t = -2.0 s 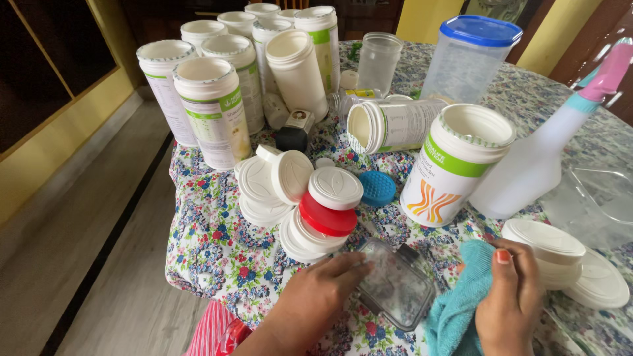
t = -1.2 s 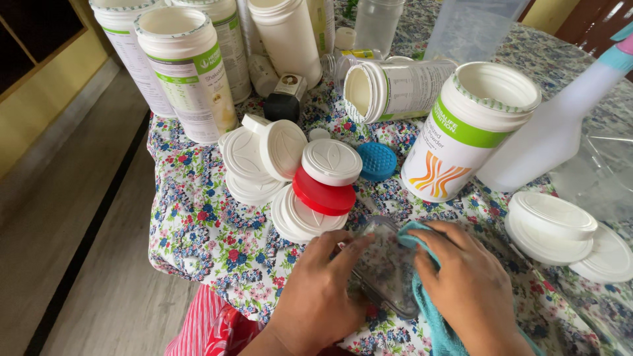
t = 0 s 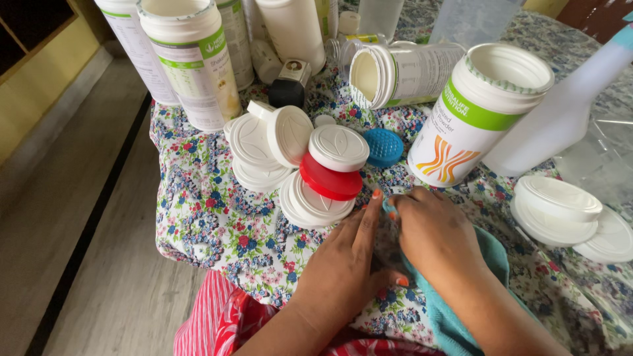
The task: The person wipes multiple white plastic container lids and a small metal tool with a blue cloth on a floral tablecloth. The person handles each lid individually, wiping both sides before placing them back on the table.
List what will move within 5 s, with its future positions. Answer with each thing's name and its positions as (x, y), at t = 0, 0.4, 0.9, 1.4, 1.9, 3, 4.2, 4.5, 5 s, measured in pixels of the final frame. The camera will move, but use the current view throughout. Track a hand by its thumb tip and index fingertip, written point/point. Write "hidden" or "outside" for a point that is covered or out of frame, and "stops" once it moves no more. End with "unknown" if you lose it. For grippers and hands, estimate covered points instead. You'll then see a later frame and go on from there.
clear plastic lid with dark rim: (389, 242) (390, 247) (384, 254) (403, 240) (393, 226) (416, 247) (419, 248) (413, 243) (401, 247)
teal blue cloth: (457, 307) (459, 314) (454, 320) (480, 334) (475, 325) (509, 344) (487, 331) (481, 318) (461, 312)
left hand: (406, 287)/(370, 195) (405, 290)/(368, 192) (404, 291)/(368, 191) (403, 288)/(367, 193) (409, 294)/(376, 192) (414, 295)/(377, 193) (415, 294)/(381, 191) (414, 291)/(386, 191) (410, 291)/(386, 192)
right hand: (407, 218)/(398, 205) (413, 228)/(398, 217) (400, 249)/(387, 240) (439, 284)/(399, 271) (406, 256)/(389, 248) (475, 271)/(448, 257) (462, 252)/(456, 232) (449, 223)/(444, 199) (414, 212)/(406, 207)

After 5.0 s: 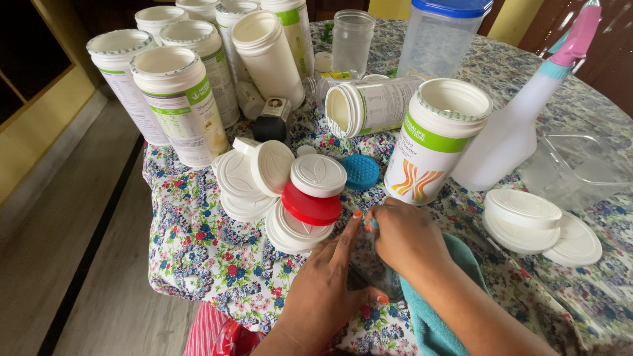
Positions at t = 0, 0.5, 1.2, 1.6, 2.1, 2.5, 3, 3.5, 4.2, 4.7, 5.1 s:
clear plastic lid with dark rim: (369, 261) (372, 231) (369, 235) (375, 259) (380, 262) (379, 261) (381, 236) (381, 227) (388, 237) (384, 229) (364, 236)
teal blue cloth: (431, 318) (455, 290) (471, 306) (447, 343) (452, 348) outside (453, 346) (490, 317) (494, 325) outside (448, 343)
left hand: (381, 301)/(352, 212) (371, 298)/(351, 213) (377, 300)/(351, 214) (385, 306)/(351, 215) (387, 308)/(352, 217) (386, 308)/(355, 218) (368, 281)/(384, 258) (368, 268)/(364, 249) (364, 267)/(365, 254) (351, 267)/(366, 257) (362, 274)/(365, 261)
right hand: (383, 228)/(376, 225) (365, 264)/(359, 243) (370, 275)/(371, 267) (395, 248)/(391, 236) (402, 250)/(400, 241) (395, 273)/(396, 264) (409, 247)/(403, 230) (387, 261)/(386, 246) (386, 277)/(388, 266) (382, 258)/(381, 246) (374, 238)/(370, 232)

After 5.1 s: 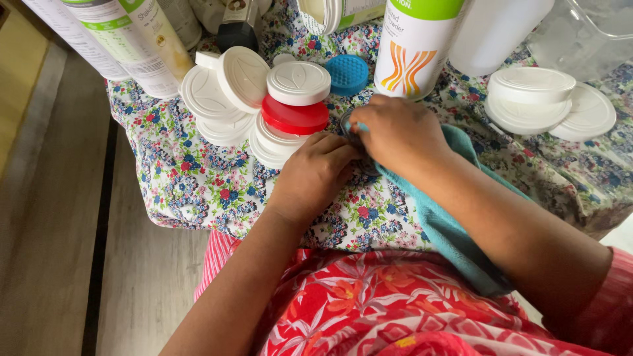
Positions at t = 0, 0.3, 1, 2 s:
clear plastic lid with dark rim: (351, 129) (378, 138) (376, 136) (369, 84)
teal blue cloth: (443, 222) (451, 208) (466, 239) (473, 175)
left hand: (352, 169)/(354, 155) (352, 168)/(356, 154) (352, 164)/(352, 152) (361, 110)/(350, 82)
right hand: (364, 133)/(359, 128) (393, 107)/(392, 103) (398, 157)/(393, 143) (491, 112)/(497, 97)

